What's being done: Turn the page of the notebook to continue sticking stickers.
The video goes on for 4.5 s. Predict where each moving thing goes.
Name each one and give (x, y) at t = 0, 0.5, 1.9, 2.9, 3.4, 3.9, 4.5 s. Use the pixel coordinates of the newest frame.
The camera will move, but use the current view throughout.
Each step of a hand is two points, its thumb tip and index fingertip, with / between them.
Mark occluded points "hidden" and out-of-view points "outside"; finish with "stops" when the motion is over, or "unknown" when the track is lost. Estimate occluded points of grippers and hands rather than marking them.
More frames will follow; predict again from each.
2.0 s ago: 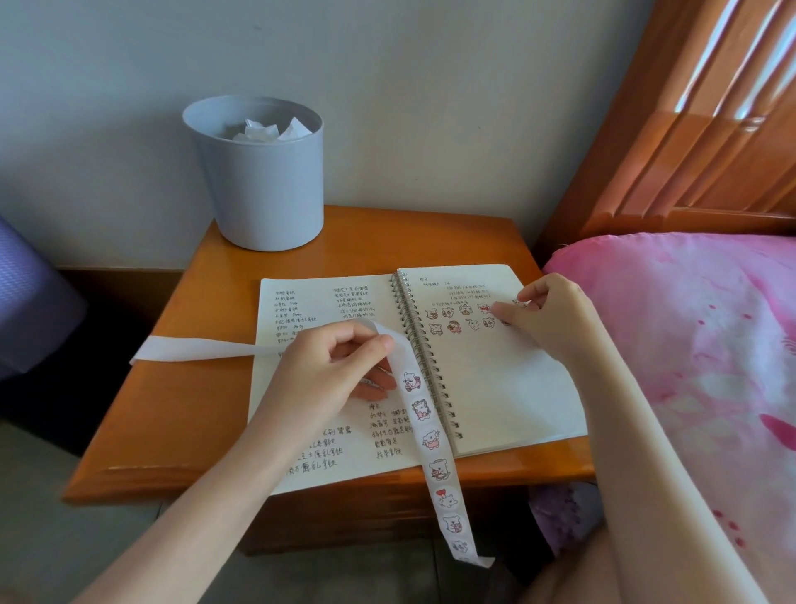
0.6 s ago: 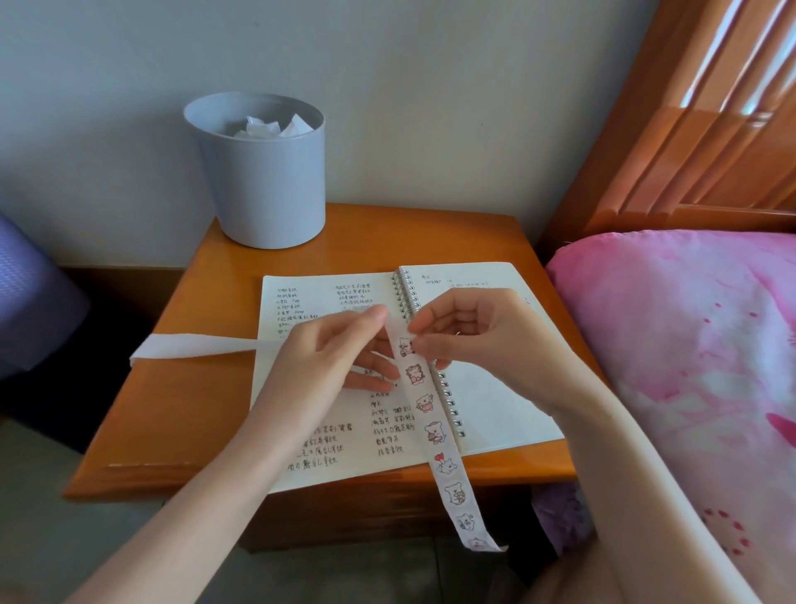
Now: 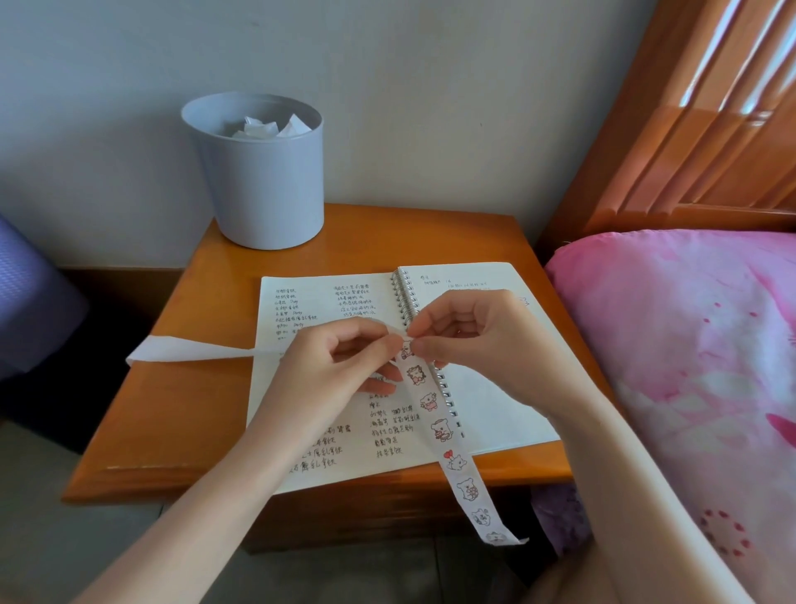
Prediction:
long white sticker backing strip: (398, 336) (401, 339) (400, 345) (400, 346) (400, 346) (397, 336) (374, 314)
dark-outlined cartoon sticker: (407, 349) (406, 352) (529, 314) (525, 316) hidden hidden (529, 316)
square red cartoon sticker: (417, 375) (416, 377) (413, 382) (413, 383) (413, 384) (409, 370) (384, 344)
cupcake-shaped cartoon sticker: (429, 401) (425, 405) (421, 412) (421, 413) (420, 414) (416, 401) (391, 373)
red-outlined cartoon animal sticker: (442, 430) (438, 433) (428, 442) (427, 443) (428, 445) (422, 431) (399, 402)
cartoon sticker with red heart: (454, 461) (449, 464) (433, 475) (433, 476) (432, 477) (429, 464) (407, 433)
cartoon cat sticker: (468, 489) (461, 495) (440, 505) (439, 506) (440, 508) (435, 492) (415, 466)
left hand: (400, 339)/(409, 339) (401, 338)/(412, 339) (393, 339)/(407, 340) (393, 339)/(409, 344) (393, 340)/(406, 344) (388, 325)/(401, 326) (367, 295)/(394, 312)
right hand: (411, 347)/(409, 336) (403, 350)/(408, 343) (529, 301)/(524, 303) (521, 307)/(523, 303) (518, 302)/(534, 303) (467, 282)/(462, 293) (393, 337)/(388, 331)

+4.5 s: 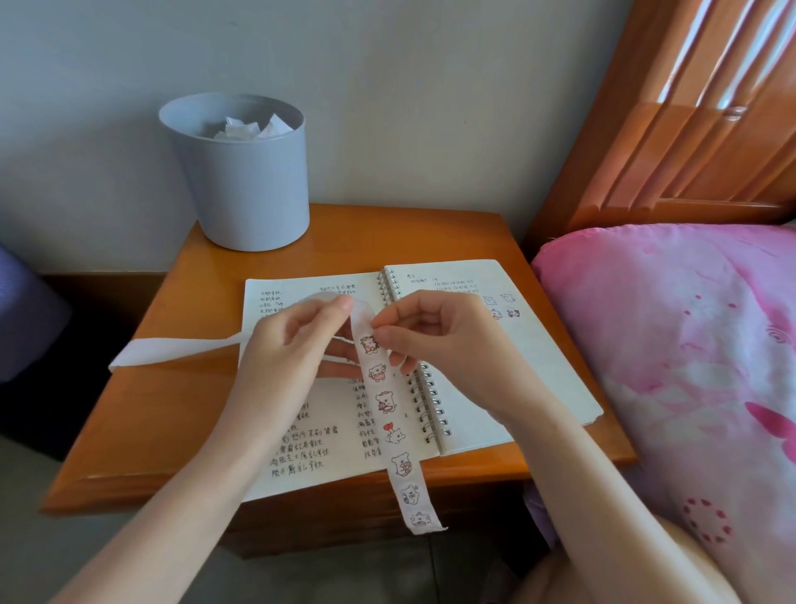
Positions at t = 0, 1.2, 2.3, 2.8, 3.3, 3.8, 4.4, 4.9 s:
long white sticker backing strip: (358, 314) (367, 325) (369, 328) (368, 329) (369, 330) (373, 329) (361, 311) (367, 320)
square red cartoon sticker: (369, 344) (376, 346) (431, 341) stops
cupcake-shaped cartoon sticker: (377, 372) (387, 369) (384, 375) (385, 375) (385, 376) (387, 374) (379, 343) (384, 344)
red-outlined cartoon animal sticker: (386, 401) (401, 395) (394, 403) (394, 403) (395, 404) (396, 402) (393, 369) (398, 369)
cartoon sticker with red heart: (393, 432) (415, 423) (404, 432) (404, 432) (404, 432) (405, 430) (407, 396) (413, 393)
cartoon cat sticker: (402, 465) (428, 452) (414, 464) (415, 464) (415, 464) (415, 461) (420, 423) (429, 419)
left hand: (351, 295)/(379, 312) (371, 323)/(383, 332) (368, 329)/(382, 339) (368, 328)/(385, 339) (368, 330)/(385, 339) (371, 326)/(385, 336) (354, 299)/(377, 327) (375, 325)/(386, 337)
right hand: (378, 336)/(373, 330) (376, 337)/(379, 337) (427, 327)/(429, 332) (423, 333)/(427, 336) (423, 334)/(432, 331) (433, 320)/(439, 315) (385, 341)/(385, 334) (383, 343)/(386, 334)

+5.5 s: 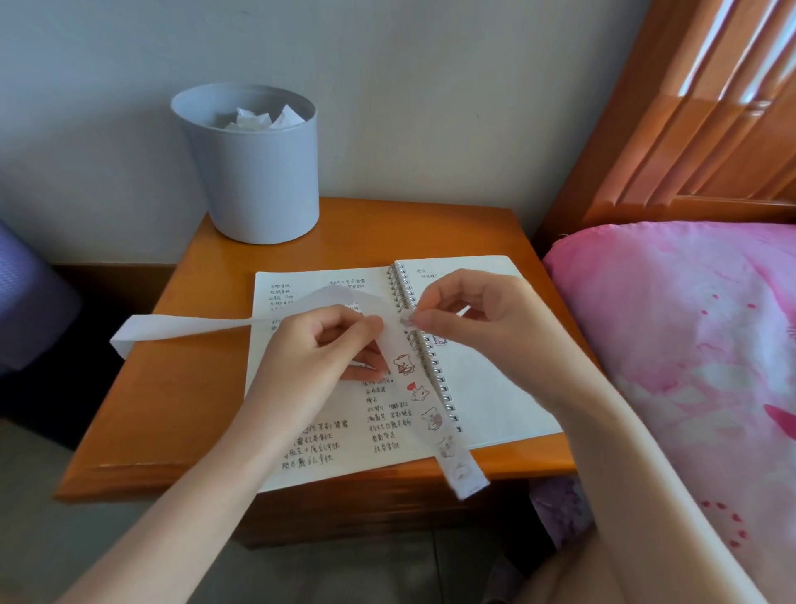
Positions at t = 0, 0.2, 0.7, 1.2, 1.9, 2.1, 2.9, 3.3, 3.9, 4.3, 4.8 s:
cupcake-shaped cartoon sticker: (409, 319) (458, 313) (462, 333) stops
red-outlined cartoon animal sticker: (404, 364) (403, 367) (406, 370) (406, 370) (407, 372) (406, 373) (399, 347) (402, 348) (400, 344) (402, 347) (418, 321)
cartoon sticker with red heart: (417, 391) (416, 393) (419, 398) (419, 398) (419, 399) (419, 400) (415, 372) (418, 370) (416, 366) (419, 368) (414, 372)
cartoon cat sticker: (432, 418) (431, 422) (432, 425) (432, 425) (432, 427) (432, 428) (432, 397) (435, 392) (433, 390) (438, 389) (430, 396)
left hand: (381, 320)/(390, 334) (382, 322)/(393, 336) (381, 329)/(395, 339) (381, 328)/(394, 339) (381, 329)/(394, 340) (382, 329)/(396, 338) (372, 302)/(393, 328) (396, 329)/(404, 346) (392, 325)/(405, 339) (396, 326)/(407, 342) (393, 328)/(401, 345)
right hand: (409, 316)/(412, 313) (459, 306)/(457, 307) (455, 322)/(460, 324) (452, 325)/(458, 328) (451, 326)/(470, 308) (447, 319)/(471, 310) (403, 342)/(400, 329) (403, 342)/(403, 334) (399, 340)/(399, 332) (401, 343)/(402, 334) (421, 317)/(423, 315)

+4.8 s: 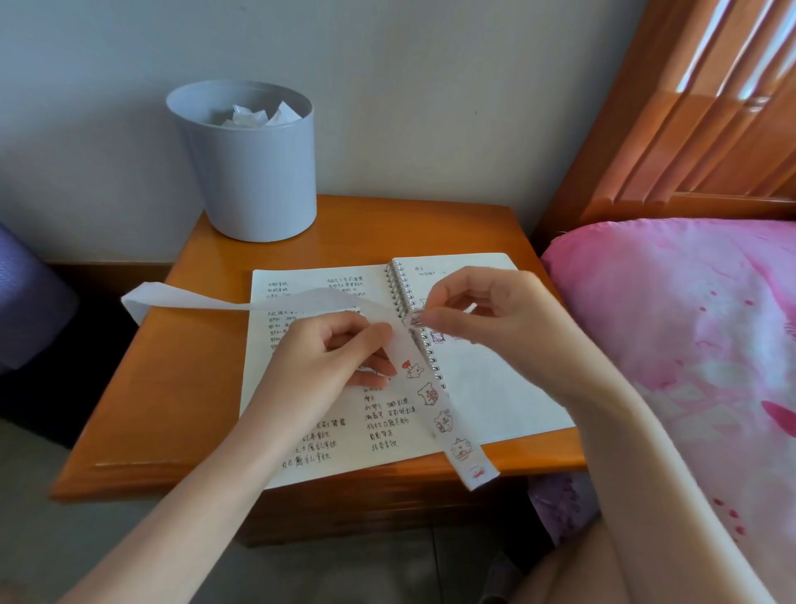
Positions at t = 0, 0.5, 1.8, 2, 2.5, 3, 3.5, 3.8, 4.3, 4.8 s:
red-outlined cartoon animal sticker: (415, 319) (476, 326) (476, 331) hidden hidden hidden hidden hidden hidden hidden
cartoon sticker with red heart: (412, 370) (413, 372) (412, 373) (412, 374) (405, 355) (408, 343) (408, 346) (407, 345) (405, 346) (400, 348)
cartoon cat sticker: (428, 394) (428, 399) (427, 398) (427, 399) (421, 379) (424, 365) stops
left hand: (391, 325)/(399, 342) (387, 333)/(400, 344) (388, 333)/(401, 345) (388, 333)/(401, 345) (379, 314)/(392, 328) (398, 330)/(407, 344) (401, 329)/(410, 339) (401, 332)/(410, 341) (401, 325)/(409, 347) (397, 320)/(402, 347)
right hand: (418, 314)/(421, 312) (474, 317)/(474, 321) (469, 316)/(490, 299) (458, 316)/(488, 306) (406, 335)/(410, 330) (406, 337)/(404, 324) (407, 339)/(407, 332) (406, 340)/(406, 332) (403, 343)/(406, 334) (397, 341)/(403, 339)

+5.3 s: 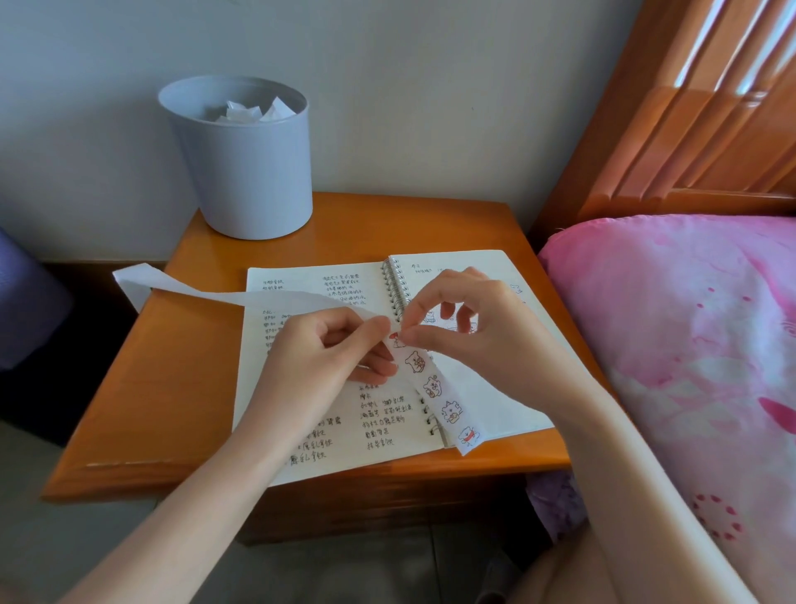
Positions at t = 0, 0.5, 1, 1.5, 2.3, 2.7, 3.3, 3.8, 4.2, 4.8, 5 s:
cartoon sticker with red heart: (398, 340) (489, 318) (491, 323) (490, 325) (489, 324) hidden hidden hidden hidden hidden (489, 325)
cartoon cat sticker: (415, 361) (414, 370) (415, 370) (415, 371) (415, 370) (410, 356) (408, 347) (406, 348) (406, 347) (460, 299) (514, 301)
right hand: (393, 333)/(400, 331) (486, 306)/(488, 312) (488, 312)/(491, 318) (482, 315)/(488, 319) (487, 306)/(500, 303) (412, 331)/(415, 323) (411, 334)/(404, 324) (408, 340)/(406, 328) (406, 340)/(404, 331) (463, 293)/(462, 295) (516, 288)/(509, 292)

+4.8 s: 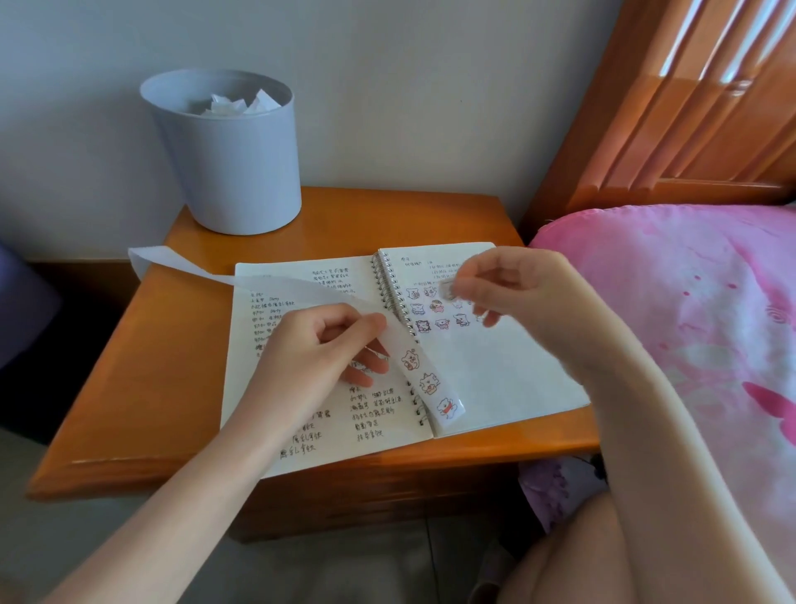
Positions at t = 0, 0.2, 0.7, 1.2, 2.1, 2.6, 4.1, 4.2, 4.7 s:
cartoon cat sticker: (448, 290) (503, 292) (498, 313) (498, 314) (496, 316) (497, 316) hidden hidden hidden
right hand: (450, 284)/(450, 285) (505, 278)/(498, 283) (493, 300)/(493, 303) (492, 301)/(496, 304) (490, 304)/(495, 302) (495, 287)/(509, 285) (401, 333)/(396, 322) (398, 332)/(395, 324) (395, 331)/(397, 331)

